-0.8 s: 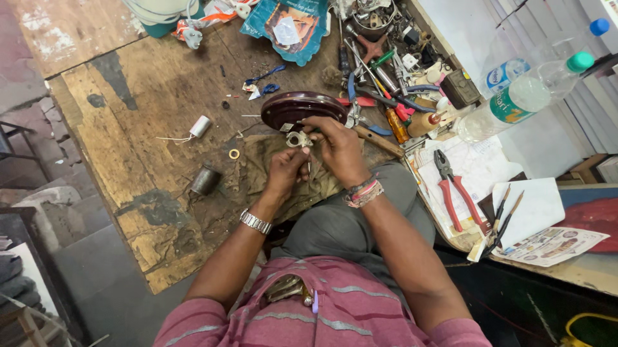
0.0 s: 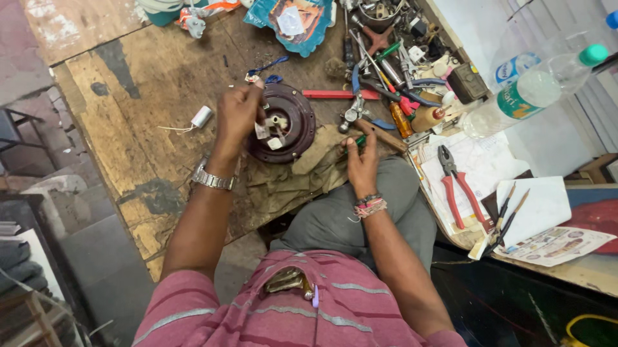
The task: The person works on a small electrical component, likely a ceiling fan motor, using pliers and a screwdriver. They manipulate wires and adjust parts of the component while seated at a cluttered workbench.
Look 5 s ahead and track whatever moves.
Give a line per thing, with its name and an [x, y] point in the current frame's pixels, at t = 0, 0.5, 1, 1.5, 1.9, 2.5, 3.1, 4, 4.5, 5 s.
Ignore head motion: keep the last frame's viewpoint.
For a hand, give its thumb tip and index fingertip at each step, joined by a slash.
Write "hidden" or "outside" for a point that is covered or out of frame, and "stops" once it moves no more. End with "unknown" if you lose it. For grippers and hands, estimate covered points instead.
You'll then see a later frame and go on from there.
maroon ceiling fan motor: [280, 123] [276, 121] [299, 123] [299, 124] [298, 124] [291, 117] [290, 117] [298, 119] stops
green-handled screwdriver: [358, 142] [341, 146] [337, 150] [337, 151] [336, 152] [333, 153] [333, 151] stops
left hand: [262, 81]/[266, 105] [247, 112]/[238, 107] [271, 116]/[268, 109] [294, 123]/[288, 110] [309, 130]/[294, 131] [257, 93]/[253, 86] [263, 112]/[254, 104] [294, 127]/[308, 89] [301, 131]/[292, 104] [287, 122]/[292, 99]
right hand: [347, 133]/[357, 115] [330, 144]/[332, 126] [326, 149]/[329, 131] [324, 151]/[327, 133] [324, 152]/[326, 133] [323, 155]/[323, 139] [321, 150]/[326, 134] [324, 147]/[332, 123] stops

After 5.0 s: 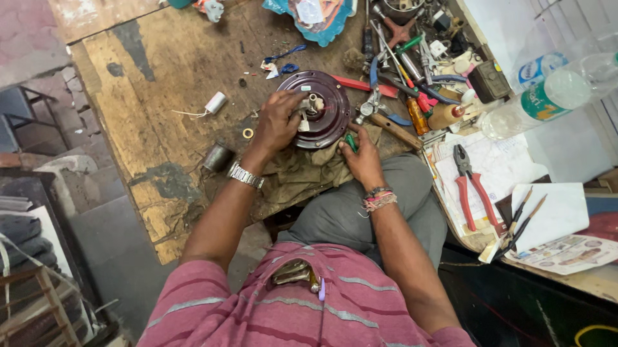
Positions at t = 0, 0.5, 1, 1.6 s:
white capacitor with wires: [215, 102] [219, 100] [292, 117] [296, 108]
left hand: [302, 111]/[309, 88] [227, 103]/[213, 82] [298, 115]/[296, 104] [306, 112]/[296, 99]

